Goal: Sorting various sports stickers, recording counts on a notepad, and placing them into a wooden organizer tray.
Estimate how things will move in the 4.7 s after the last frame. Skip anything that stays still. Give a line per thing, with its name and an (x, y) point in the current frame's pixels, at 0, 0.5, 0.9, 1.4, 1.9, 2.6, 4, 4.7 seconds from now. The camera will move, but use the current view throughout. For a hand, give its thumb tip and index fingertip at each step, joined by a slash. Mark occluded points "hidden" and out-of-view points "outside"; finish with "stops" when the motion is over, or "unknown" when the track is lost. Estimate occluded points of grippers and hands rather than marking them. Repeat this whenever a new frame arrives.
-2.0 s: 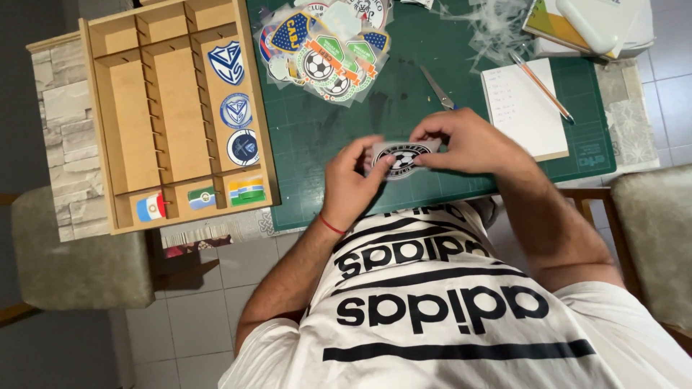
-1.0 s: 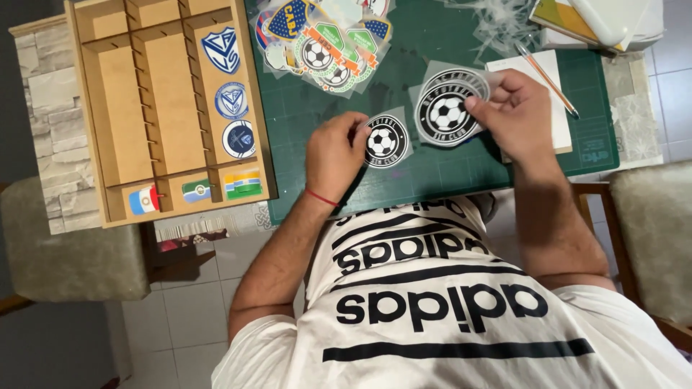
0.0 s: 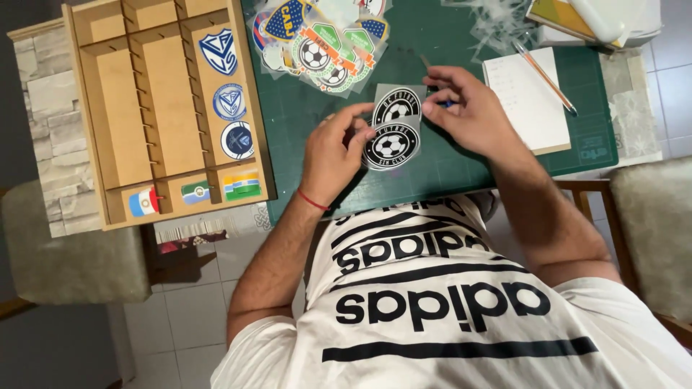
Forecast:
black round futbol club sticker: (390, 145) (332, 114) (376, 149) (378, 148) (378, 148) (388, 153) (318, 147) (318, 147)
black round futbol club sticker: (398, 108) (380, 148) hidden hidden hidden hidden hidden hidden
green and orange CEFI sticker: (317, 54) (317, 54) (317, 54) (317, 54) (349, 63) (459, 74) (409, 125) (412, 125)
green and orange CEFI sticker: hidden hidden hidden hidden hidden (474, 39) (513, 80) (472, 99)
green and orange CEFI sticker: hidden hidden hidden hidden hidden hidden (553, 72) (514, 89)
left hand: (368, 130)/(373, 107) (310, 120)/(303, 110) (356, 134)/(359, 125) (350, 97)/(333, 73) (354, 95)/(355, 87) (401, 172)/(407, 132) (392, 112)/(392, 111) (402, 101)/(392, 87)
right hand: (425, 109)/(430, 73) (396, 130)/(391, 119) (414, 101)/(410, 90) (367, 58)/(366, 27) (363, 54)/(367, 48) (460, 98)/(475, 61) (521, 94)/(523, 74) (476, 109)/(494, 88)

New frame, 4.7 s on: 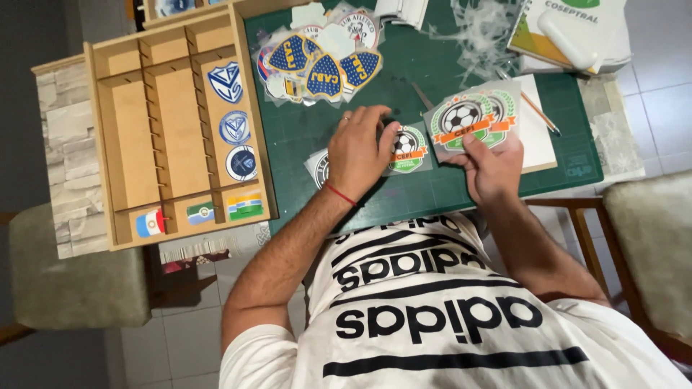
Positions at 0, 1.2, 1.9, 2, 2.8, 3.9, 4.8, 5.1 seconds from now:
black round futbol club sticker: (320, 169) (320, 169) (320, 169) (320, 169) (320, 169) (320, 169) (345, 168) (341, 160)
green and orange CEFI sticker: (462, 123) (427, 139) (405, 149) (407, 149) (407, 149) hidden hidden hidden
green and orange CEFI sticker: (500, 115) (471, 124) (494, 130) (492, 132) (468, 137) (403, 150) stops
left hand: (396, 126)/(387, 114) (405, 124)/(409, 114) (393, 134)/(387, 121) (398, 135)/(389, 120) (405, 182)/(395, 118) (382, 140)/(377, 122) (348, 198)/(335, 132) (351, 172)/(349, 133)
right hand: (465, 133)/(482, 114) (469, 133)/(472, 133) (502, 129)/(499, 126) (503, 129)/(499, 132) (483, 134)/(480, 126) (424, 150)/(427, 126) (417, 181)/(402, 121) (415, 157)/(411, 121)

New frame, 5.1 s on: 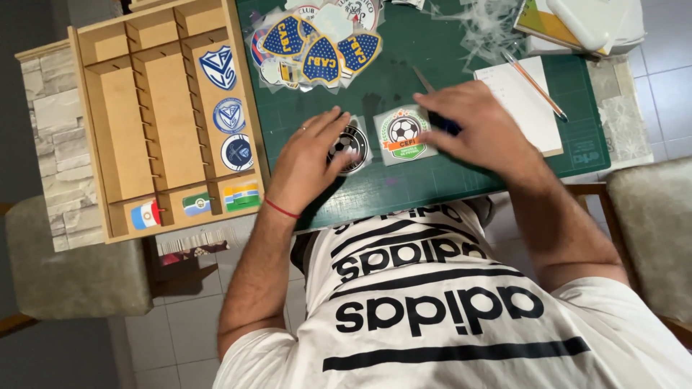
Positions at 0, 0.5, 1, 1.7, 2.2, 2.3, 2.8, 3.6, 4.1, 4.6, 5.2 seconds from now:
orange pen: (535, 85) (535, 85) (516, 84) (541, 126) (544, 130) (539, 134) (542, 133) stops
left hand: (351, 156)/(349, 115) (399, 155)/(393, 137) (476, 197)/(491, 165) (471, 185)/(494, 164) (483, 180)/(498, 163) (484, 179)/(497, 162) (482, 176)/(496, 160) (479, 180)/(495, 161) stops
right hand: (419, 140)/(414, 101) (546, 91)/(547, 57) (532, 103)/(525, 101) (489, 116)/(484, 106) (489, 133)/(488, 127) (488, 133)/(486, 130) (490, 131)/(489, 127) stops

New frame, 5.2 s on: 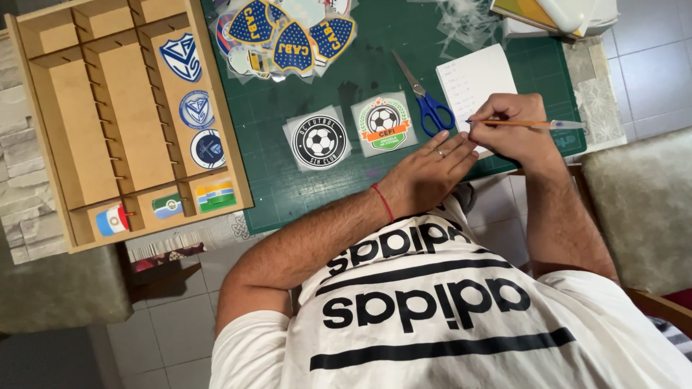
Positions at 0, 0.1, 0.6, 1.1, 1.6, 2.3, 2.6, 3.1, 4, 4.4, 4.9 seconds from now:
orange pen: (524, 123) (525, 121) (527, 119) (527, 122) (530, 118) (474, 186) (433, 180) (418, 185) (410, 179) (429, 175) (541, 135)
left hand: (460, 173)/(475, 152) (460, 173)/(474, 152) (460, 173)/(474, 151) (459, 175)/(475, 151) (458, 187)/(474, 153) (346, 168)/(335, 145) (333, 161)/(333, 161) (322, 165)/(317, 145) (325, 152)/(324, 134) (333, 157)/(334, 144) (371, 164)/(336, 141)
right hand: (472, 120)/(474, 118) (475, 118)/(476, 115) (477, 116)/(476, 114) (479, 116)/(478, 114) (486, 116)/(489, 115) (408, 151)/(402, 145) (386, 169)/(382, 158) (371, 169)/(370, 162) (369, 162)/(368, 153) (385, 160)/(383, 143) (494, 110)/(493, 103)

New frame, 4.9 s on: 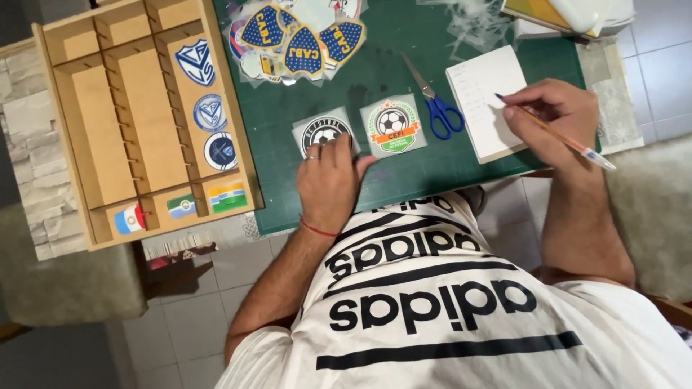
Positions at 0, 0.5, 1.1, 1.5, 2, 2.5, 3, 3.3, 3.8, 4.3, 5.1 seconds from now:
orange pen: (555, 132) (566, 111) (538, 113) stops
left hand: (380, 161)/(345, 139) (444, 197)/(450, 181) (455, 166)/(477, 145) (454, 183)/(478, 145) stops
right hand: (506, 107)/(505, 100) (516, 116)/(508, 113) (488, 126)/(480, 119) (481, 123)/(482, 117) (481, 125)/(480, 121) (484, 123)/(484, 119) (484, 122)/(485, 118) (486, 123)/(485, 120) stops

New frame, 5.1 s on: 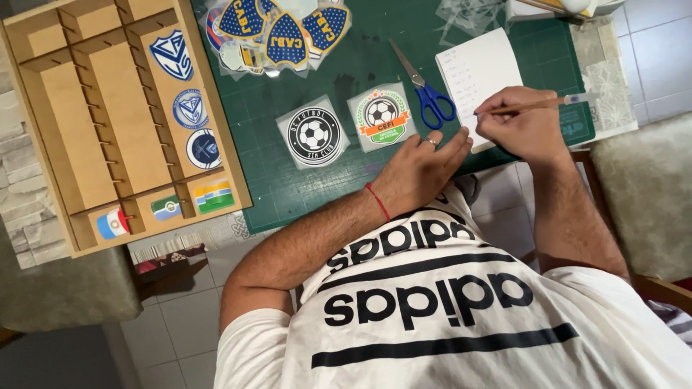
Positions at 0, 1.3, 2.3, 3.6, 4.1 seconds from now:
orange pen: (533, 105) (534, 105) (482, 116) hidden hidden
left hand: (445, 181)/(468, 141) (446, 181)/(468, 140) (379, 162)/(384, 156) (239, 177)/(256, 118) (347, 202)/(348, 111)
right hand: (481, 114)/(480, 111) (485, 113)/(482, 110) (484, 96)/(463, 83) (581, 95)/(509, 36) (442, 182)/(434, 70)

